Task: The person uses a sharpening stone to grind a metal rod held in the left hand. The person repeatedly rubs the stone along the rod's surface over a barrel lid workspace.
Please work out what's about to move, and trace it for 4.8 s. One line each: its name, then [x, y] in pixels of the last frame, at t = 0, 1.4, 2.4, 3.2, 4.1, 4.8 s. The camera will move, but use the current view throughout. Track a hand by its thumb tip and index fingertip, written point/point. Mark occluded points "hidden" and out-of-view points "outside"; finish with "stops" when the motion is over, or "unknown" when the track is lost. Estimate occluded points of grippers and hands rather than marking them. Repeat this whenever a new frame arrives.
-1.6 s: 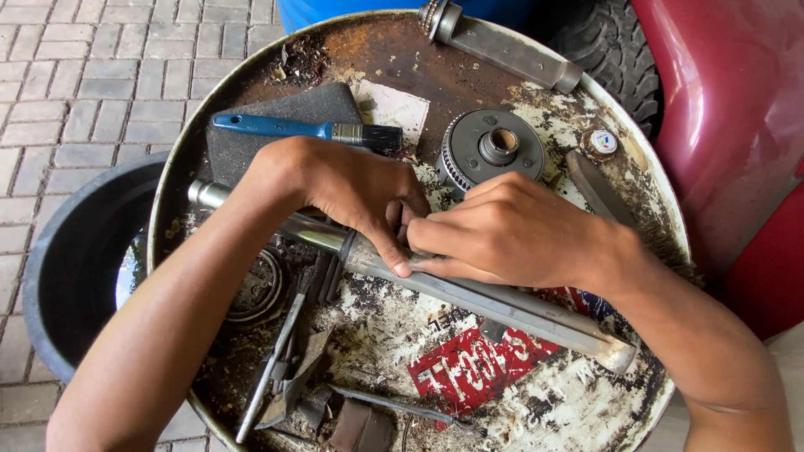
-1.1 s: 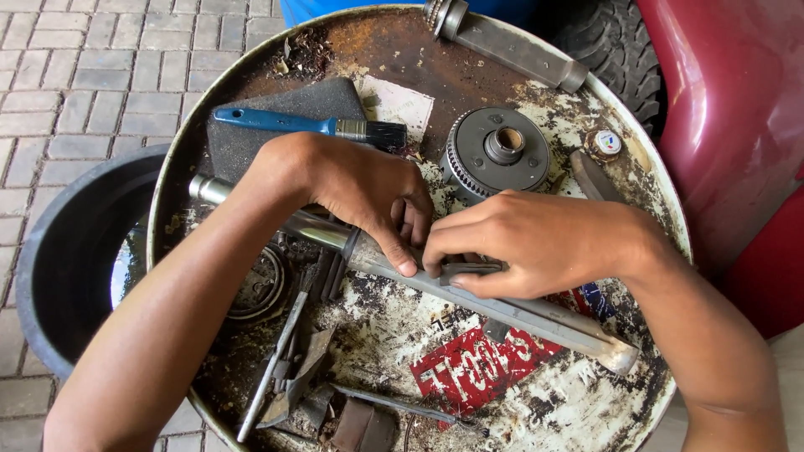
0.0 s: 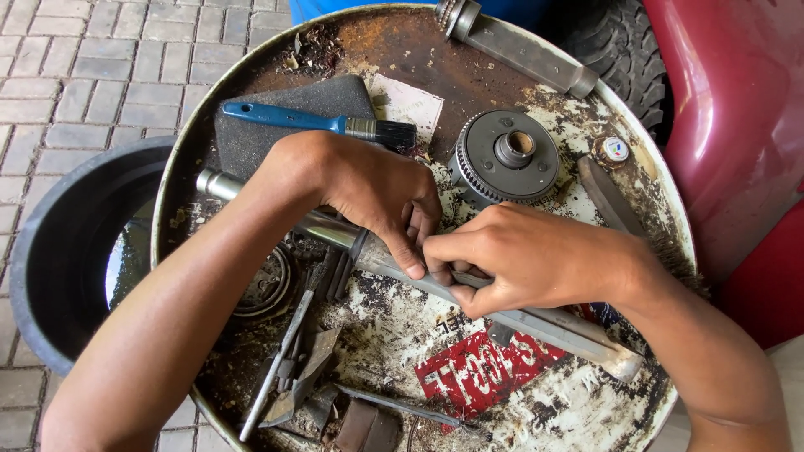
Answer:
small dark gray abrasive piece: [467, 277] [464, 274] [468, 281] [501, 300] [490, 292] [476, 294]
right hand: [461, 294]/[457, 292] [450, 297]/[469, 278] [453, 308]/[479, 276] [483, 316]/[461, 266] [469, 309]/[458, 266] [462, 312]/[461, 293]

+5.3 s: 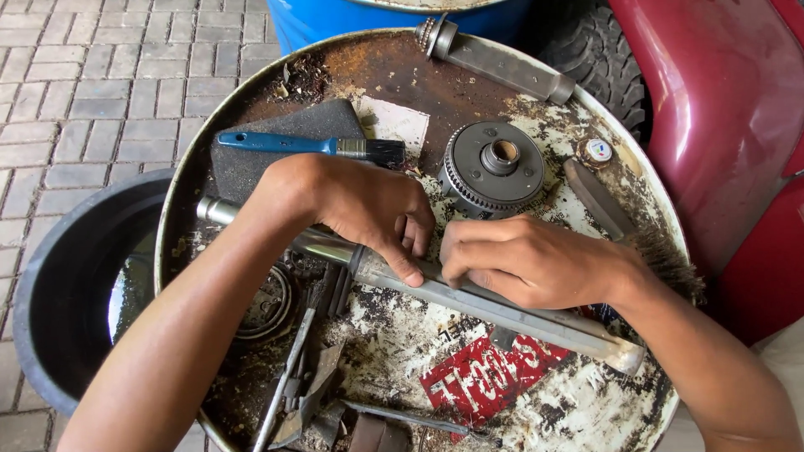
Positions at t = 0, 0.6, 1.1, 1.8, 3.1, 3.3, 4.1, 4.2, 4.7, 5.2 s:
small dark gray abrasive piece: [470, 284] [480, 284] [492, 286] [503, 291] [465, 293] [506, 302] [470, 283] [494, 238] [518, 207] [525, 198]
left hand: [417, 289]/[415, 265] [417, 287]/[417, 264] [418, 288]/[414, 263] [416, 286]/[406, 268] [415, 292]/[407, 273] [415, 292]/[408, 271] [413, 294]/[407, 274] [416, 294]/[409, 273] [465, 318]/[446, 278] [510, 333]/[463, 277]
right hand: [467, 272]/[455, 290] [482, 292]/[463, 291] [490, 299]/[478, 284] [499, 308]/[540, 304] [472, 304]/[500, 310] [510, 319]/[555, 308] [470, 293]/[474, 290] [488, 237]/[489, 250] [513, 212]/[515, 214] [514, 201]/[508, 196]

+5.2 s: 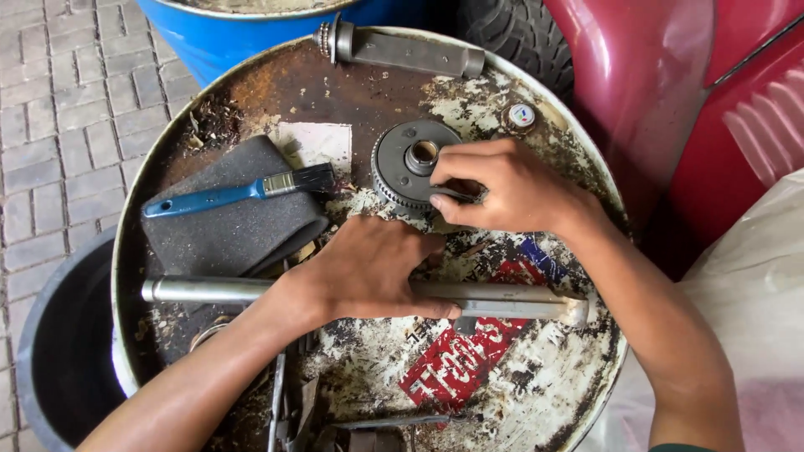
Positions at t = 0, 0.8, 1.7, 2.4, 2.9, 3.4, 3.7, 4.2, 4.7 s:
small dark gray abrasive piece: [450, 193] [444, 219] [447, 207] [555, 241] [475, 313] [461, 312] [464, 309] [461, 316] [459, 317]
left hand: [458, 328]/[413, 280] [460, 314]/[431, 292] [450, 325]/[417, 298] [412, 341]/[420, 297] [417, 335]/[413, 292] [417, 341]/[402, 300] [427, 346]/[395, 314] [427, 339]/[393, 308] [435, 330]/[403, 303]
right hand: [441, 198]/[434, 196] [440, 225]/[440, 222] [442, 211]/[443, 207] [538, 242]/[539, 224] [480, 340]/[473, 318] [473, 327]/[463, 325] [477, 317]/[466, 314] [471, 331]/[464, 336] [472, 337]/[465, 341]

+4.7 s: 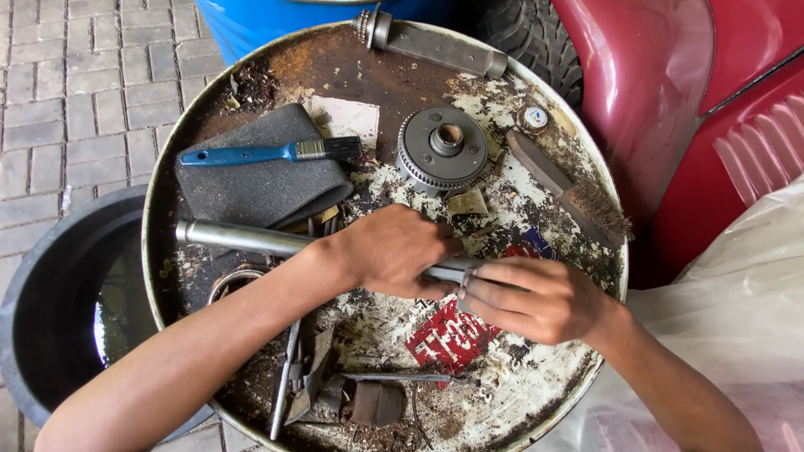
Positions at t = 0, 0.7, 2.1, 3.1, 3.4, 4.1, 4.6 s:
right hand: [475, 307]/[470, 309] [477, 287]/[470, 285] [477, 297]/[467, 305] [477, 290]/[469, 287] [474, 288]/[466, 288] [474, 290]/[466, 293] [477, 281]/[469, 284]

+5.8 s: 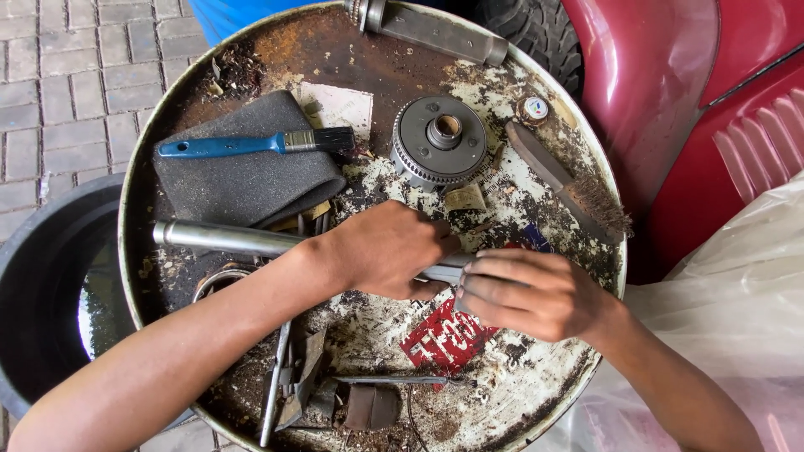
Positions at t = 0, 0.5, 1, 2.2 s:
right hand: [469, 306]/[466, 306] [474, 295]/[470, 297] [472, 285]/[467, 285] [476, 286]/[472, 282]

